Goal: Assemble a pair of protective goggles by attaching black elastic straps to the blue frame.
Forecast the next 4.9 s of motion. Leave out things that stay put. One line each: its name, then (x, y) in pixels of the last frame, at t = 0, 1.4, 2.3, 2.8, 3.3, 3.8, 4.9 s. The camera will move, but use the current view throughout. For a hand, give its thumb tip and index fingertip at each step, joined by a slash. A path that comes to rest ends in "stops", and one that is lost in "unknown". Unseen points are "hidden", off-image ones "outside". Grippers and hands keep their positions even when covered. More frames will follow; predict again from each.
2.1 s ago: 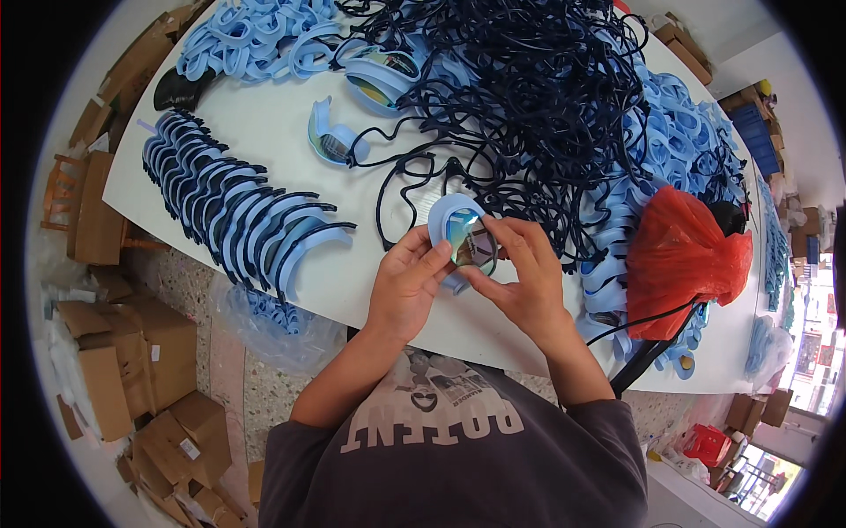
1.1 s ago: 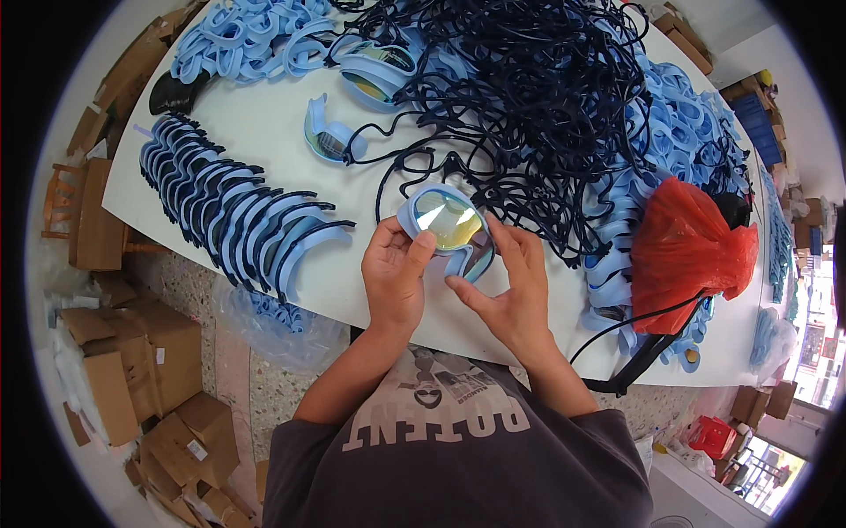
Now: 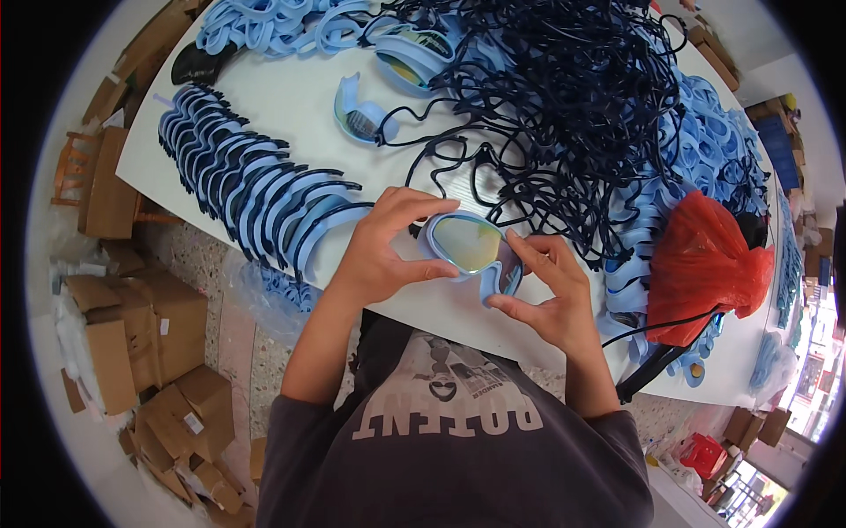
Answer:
light blue goggle body with mirrored lens: (473, 251) (479, 266) (470, 284) (414, 254) (401, 254) (414, 254) (438, 276)
dark navy goggle outer rim: hidden hidden hidden hidden (554, 221) (566, 246) (498, 262)
left hand: (456, 282)/(451, 209) (479, 287)/(468, 227) (463, 289)/(471, 254) (406, 255)/(417, 193) (420, 274)/(428, 200) (406, 283)/(469, 215) (402, 306)/(485, 251)
right hand: (495, 305)/(510, 237) (482, 292)/(507, 232) (479, 308)/(491, 253) (440, 291)/(461, 234) (585, 218)/(590, 210) (589, 241)/(597, 228) (522, 271)/(509, 276)

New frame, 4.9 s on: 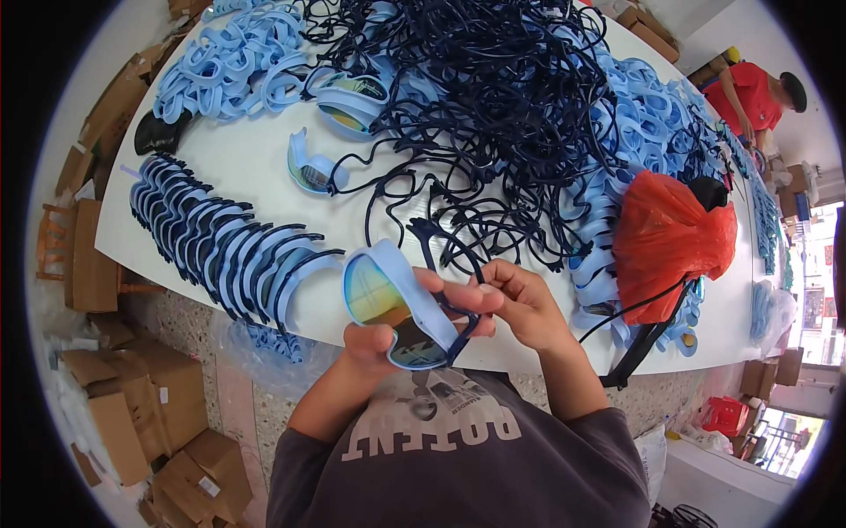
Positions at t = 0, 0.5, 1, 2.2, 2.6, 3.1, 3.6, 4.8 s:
light blue goggle body with mirrored lens: (397, 306) (401, 332) (384, 265) (410, 241) (425, 245) (439, 245) (449, 276) (447, 282)
dark navy goggle outer rim: (452, 284) (453, 290) (491, 247) (412, 233) (422, 236) (439, 237) (451, 272) (449, 277)
left hand: (370, 338)/(434, 277) (383, 387)/(448, 326) (386, 253)/(416, 199) (402, 238)/(387, 190) (435, 259)/(401, 192) (439, 257)/(424, 200) (465, 299)/(446, 250) (463, 289)/(448, 251)
right hand: (479, 287)/(470, 294) (478, 264)/(471, 266) (511, 221)/(508, 216) (444, 252)/(449, 247) (456, 239)/(459, 244) (468, 246)/(471, 252) (476, 253)/(482, 254) (474, 281)/(481, 273)

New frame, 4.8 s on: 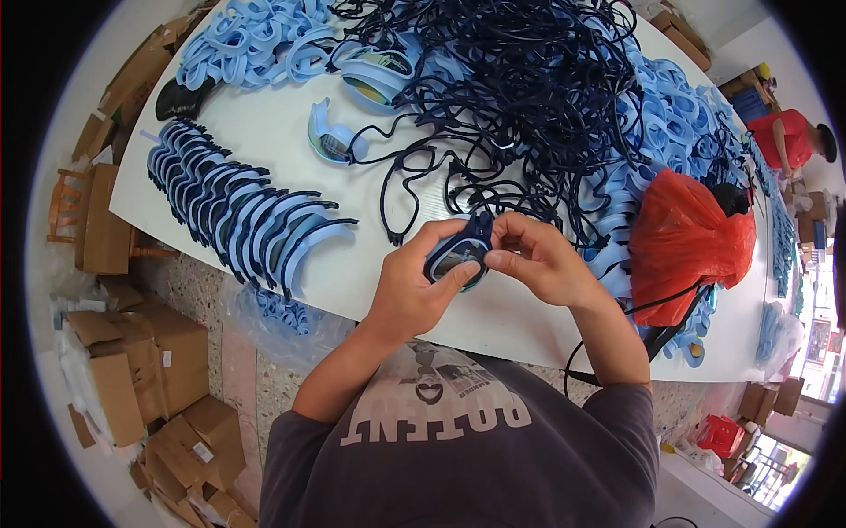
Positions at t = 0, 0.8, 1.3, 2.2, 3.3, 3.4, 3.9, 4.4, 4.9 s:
light blue goggle body with mirrored lens: (457, 259) (469, 259) (474, 269) (474, 270) (476, 270) (481, 277) (479, 195) (450, 238) (466, 277)
dark navy goggle outer rim: (460, 253) (471, 254) (477, 265) (475, 266) (478, 267) (483, 274) (483, 195) (450, 234) (468, 278)
left hand: (474, 268)/(462, 228) (483, 270)/(474, 226) (485, 282)/(482, 234) (491, 266)/(478, 221) (494, 276)/(484, 230) (500, 287)/(490, 230) (418, 208)/(364, 152) (459, 264)/(454, 239) (467, 315)/(457, 277)
right hand: (485, 260)/(494, 253) (500, 269)/(501, 252) (511, 274)/(506, 263) (503, 212)/(508, 247) (521, 221)/(521, 236) (511, 227)/(516, 243) (567, 209)/(543, 222) (515, 233)/(507, 223) (498, 288)/(504, 265)

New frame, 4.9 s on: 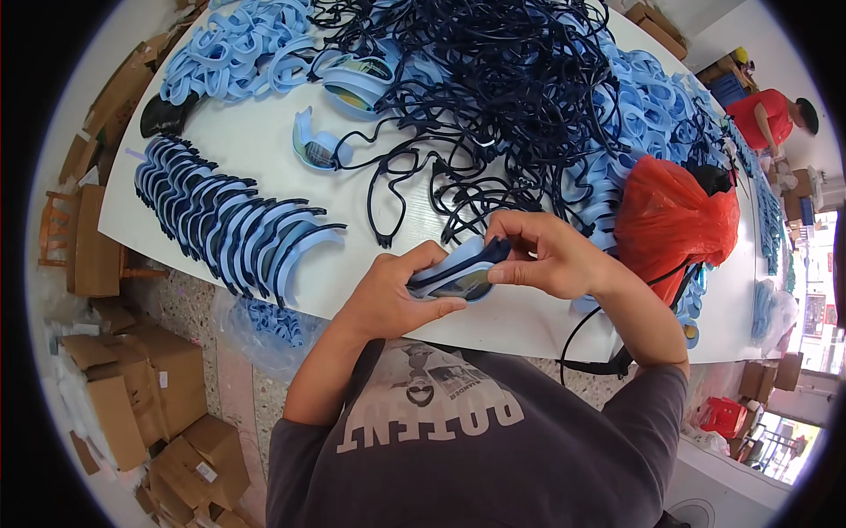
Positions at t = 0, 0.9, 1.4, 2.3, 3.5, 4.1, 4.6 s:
light blue goggle body with mirrored lens: (456, 272) (466, 226) (479, 174) (427, 237) (429, 230) (423, 225) (410, 213)
dark navy goggle outer rim: (459, 273) (469, 229) (478, 174) (425, 236) (428, 229) (421, 224) (408, 212)
left hand: (460, 309)/(448, 273) (473, 250)/(455, 223) (450, 248)/(423, 203) (451, 253)/(445, 204) (445, 215)/(436, 179) (436, 221)/(436, 187) (419, 207)/(420, 179)
right hand: (489, 280)/(493, 258) (488, 243)/(498, 222) (522, 200)/(516, 185) (473, 264)/(478, 241) (478, 254)/(475, 231) (459, 241)/(465, 226) (444, 245)/(441, 198)

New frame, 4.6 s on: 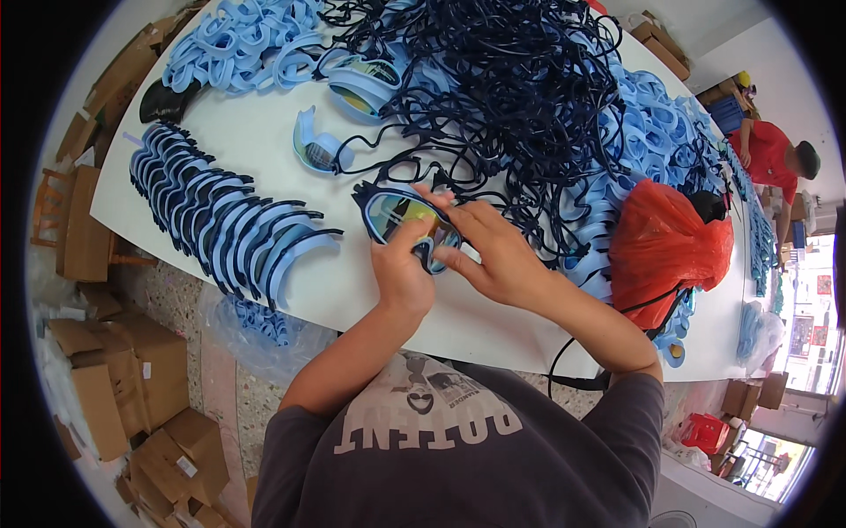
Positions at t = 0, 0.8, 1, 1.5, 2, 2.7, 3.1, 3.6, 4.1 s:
light blue goggle body with mirrored lens: (412, 224) (452, 292) (460, 297) (461, 285) (461, 288) (471, 283) (461, 298) (476, 286) (478, 287)
dark navy goggle outer rim: (410, 223) (452, 293) (460, 298) (461, 287) (461, 289) (471, 283) (461, 300) (476, 286) (478, 287)
left hand: (422, 219)/(424, 191) (465, 281)/(471, 271) (476, 278)/(486, 283) (461, 284)/(477, 265) (468, 289)/(467, 249) (475, 326)/(458, 255) (476, 295)/(460, 272) (471, 297)/(473, 264) (479, 309)/(471, 262)
right hand: (444, 258)/(443, 211) (469, 316)/(448, 250) (468, 316)/(455, 258) (480, 307)/(467, 237) (476, 311)/(475, 238) (482, 309)/(481, 247) (469, 321)/(473, 270) (485, 299)/(490, 251) (479, 324)/(490, 252)

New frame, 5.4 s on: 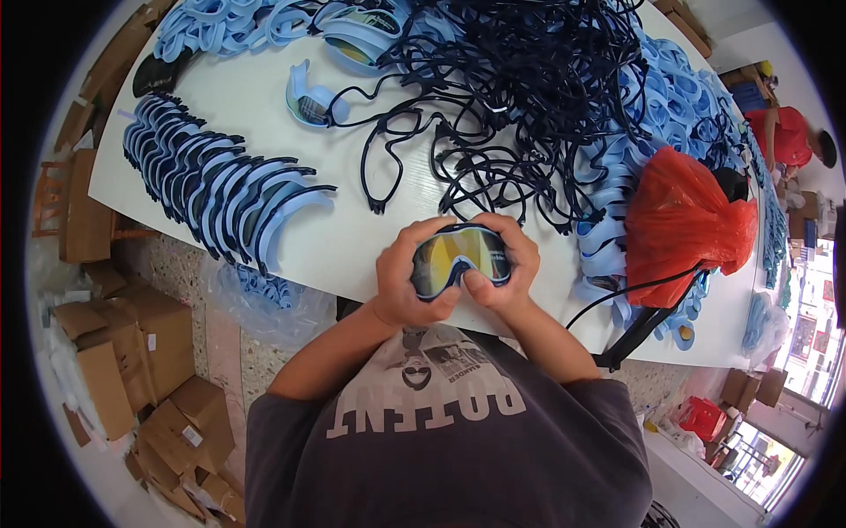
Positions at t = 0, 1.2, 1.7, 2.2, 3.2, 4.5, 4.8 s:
light blue goggle body with mirrored lens: (459, 257) (403, 270) (411, 291) (405, 281) (428, 260) (423, 215) (390, 241)
dark navy goggle outer rim: (459, 257) (399, 274) (408, 296) (403, 287) (428, 260) (416, 213) (384, 236)
left hand: (462, 283)/(445, 218) (463, 340)/(447, 212) (486, 314)/(461, 271) (479, 304)/(461, 254) (426, 278)/(392, 225) (309, 246)/(373, 169) (270, 240)/(364, 215)
right hand: (454, 276)/(474, 220) (440, 288)/(448, 238) (455, 300)/(448, 267) (448, 291)/(441, 257) (430, 271)/(439, 214) (483, 179)/(481, 173) (468, 195)/(464, 184)

